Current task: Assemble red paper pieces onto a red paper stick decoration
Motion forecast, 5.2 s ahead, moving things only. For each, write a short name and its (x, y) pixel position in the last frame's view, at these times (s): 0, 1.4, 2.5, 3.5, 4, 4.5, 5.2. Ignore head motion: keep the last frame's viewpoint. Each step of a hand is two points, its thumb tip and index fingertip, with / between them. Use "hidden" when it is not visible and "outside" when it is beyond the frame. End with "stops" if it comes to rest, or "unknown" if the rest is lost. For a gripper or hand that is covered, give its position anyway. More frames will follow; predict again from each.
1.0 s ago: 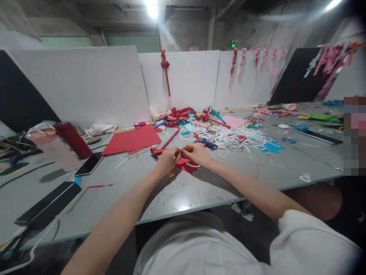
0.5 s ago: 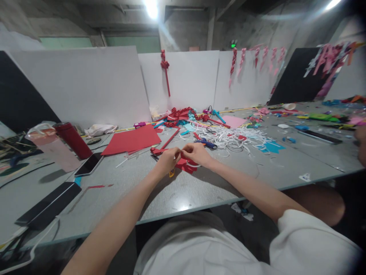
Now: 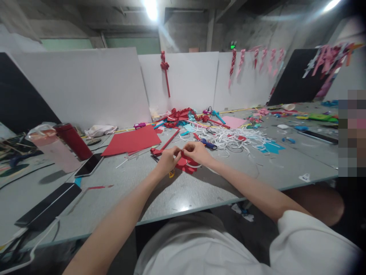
left hand: (182, 153)/(183, 155) (182, 153)/(183, 156) (180, 151)/(181, 153) (173, 145)/(174, 146) (175, 146)/(177, 144) (180, 150)/(179, 145) (184, 154)/(182, 149)
right hand: (184, 151)/(184, 153) (183, 153)/(183, 154) (186, 150)/(187, 151) (187, 148)/(185, 140) (184, 154)/(182, 146) stops

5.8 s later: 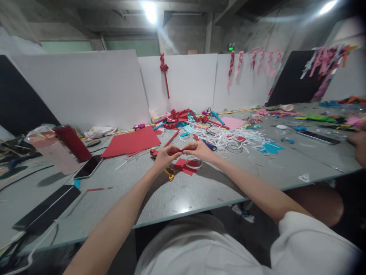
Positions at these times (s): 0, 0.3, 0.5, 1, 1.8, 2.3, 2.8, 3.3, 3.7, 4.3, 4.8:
left hand: (182, 153)/(181, 152) (182, 154)/(182, 152) (182, 153)/(182, 152) (182, 154)/(181, 153) (180, 153)/(180, 157) (180, 154)/(181, 157) (181, 157)/(182, 159) (179, 157)/(180, 160) stops
right hand: (184, 153)/(183, 151) (184, 152)/(183, 151) (184, 152)/(183, 151) (184, 152)/(183, 152) (184, 153)/(183, 155) (186, 153)/(185, 156) (186, 157)/(186, 160) (187, 157)/(190, 160) (187, 156)/(190, 160) (186, 154)/(190, 157) (186, 153)/(190, 156)

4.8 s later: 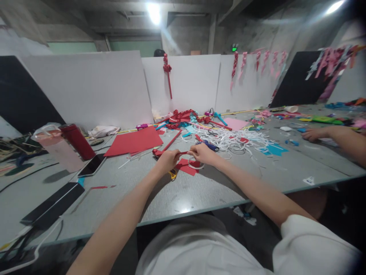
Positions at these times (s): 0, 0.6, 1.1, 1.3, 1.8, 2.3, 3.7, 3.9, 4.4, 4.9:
red paper strip: (184, 153) (185, 151) (184, 150) (185, 149) (186, 144) (186, 145) (183, 149) (182, 149) (180, 148) (177, 147)
red paper stick decoration: (168, 146) (168, 146) (168, 146) (168, 146) (168, 146) (168, 146) (179, 151) (179, 151) (179, 152) (184, 153)
left hand: (181, 156)/(181, 158) (180, 155)/(180, 158) (179, 153)/(179, 157) (178, 152)/(178, 157) (171, 150)/(171, 146) (158, 155)/(158, 151) (175, 148)/(174, 147) (174, 145)/(173, 147) (170, 142)/(173, 148) (179, 146)/(177, 150)
right hand: (188, 153)/(193, 157) (192, 151)/(191, 155) (189, 149)/(194, 157) (190, 149)/(193, 155) (192, 146)/(194, 152) (192, 147)/(196, 154) (190, 149)/(193, 156) (188, 150)/(189, 156) (186, 151)/(185, 156) (184, 154)/(182, 149)

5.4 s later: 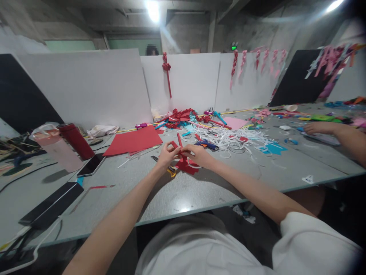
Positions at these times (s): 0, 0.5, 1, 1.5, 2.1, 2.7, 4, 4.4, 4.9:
red paper strip: (176, 147) (176, 145) (176, 145) (179, 146) (181, 148) (181, 148) (183, 151) (178, 148) (177, 147)
left hand: (181, 147)/(176, 144) (180, 148)/(175, 144) (180, 148)/(177, 147) (181, 149)/(182, 150) (181, 150)/(183, 149) (179, 152)/(183, 148) (184, 157)/(187, 148) (180, 152)/(182, 145) (179, 152)/(176, 142)
right hand: (184, 154)/(179, 153) (183, 155)/(180, 155) (183, 155)/(180, 155) (182, 152)/(180, 152) (183, 149)/(183, 155) (183, 150)/(183, 154) (184, 151)/(183, 154) (191, 145)/(187, 142) (200, 145)/(207, 142)

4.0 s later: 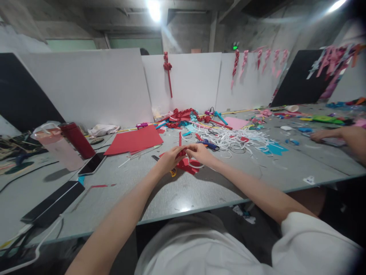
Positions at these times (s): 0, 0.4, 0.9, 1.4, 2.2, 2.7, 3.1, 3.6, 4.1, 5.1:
red paper strip: (184, 151) (179, 148) (178, 147) (177, 147) (180, 146) stops
blue hot glue gun: (208, 144) (208, 144) (203, 143) (202, 141) (196, 135) (194, 135) (194, 135) (194, 135) (194, 135) (211, 145)
left hand: (185, 157)/(188, 148) (180, 152)/(182, 145) (179, 152)/(177, 141) (179, 152)/(176, 141) (182, 151)/(184, 153) (182, 151)/(184, 152) (182, 152)/(184, 152) (183, 152)/(184, 152) (182, 151)/(184, 152) (183, 149)/(183, 149)
right hand: (184, 151)/(184, 153) (191, 145)/(188, 142) (201, 145)/(207, 142) (205, 145)/(207, 143) (196, 140)/(199, 140) (196, 141)/(199, 141) (196, 141)/(197, 140) (196, 141)/(197, 140) (197, 141)/(198, 140) (191, 146)/(190, 143)

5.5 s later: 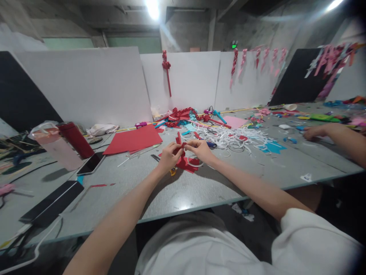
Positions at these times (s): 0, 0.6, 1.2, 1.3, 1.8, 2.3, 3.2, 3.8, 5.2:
red paper strip: (181, 144) (180, 144) (181, 144) (181, 144) (182, 146) (182, 147) (182, 149) stops
left hand: (183, 149)/(184, 149) (179, 143)/(175, 139) (181, 147)/(182, 145) (181, 147)/(182, 145) (180, 150)/(183, 146) (181, 151)/(184, 146) (180, 152)/(184, 148) (180, 152)/(185, 150) (184, 149)/(183, 151)

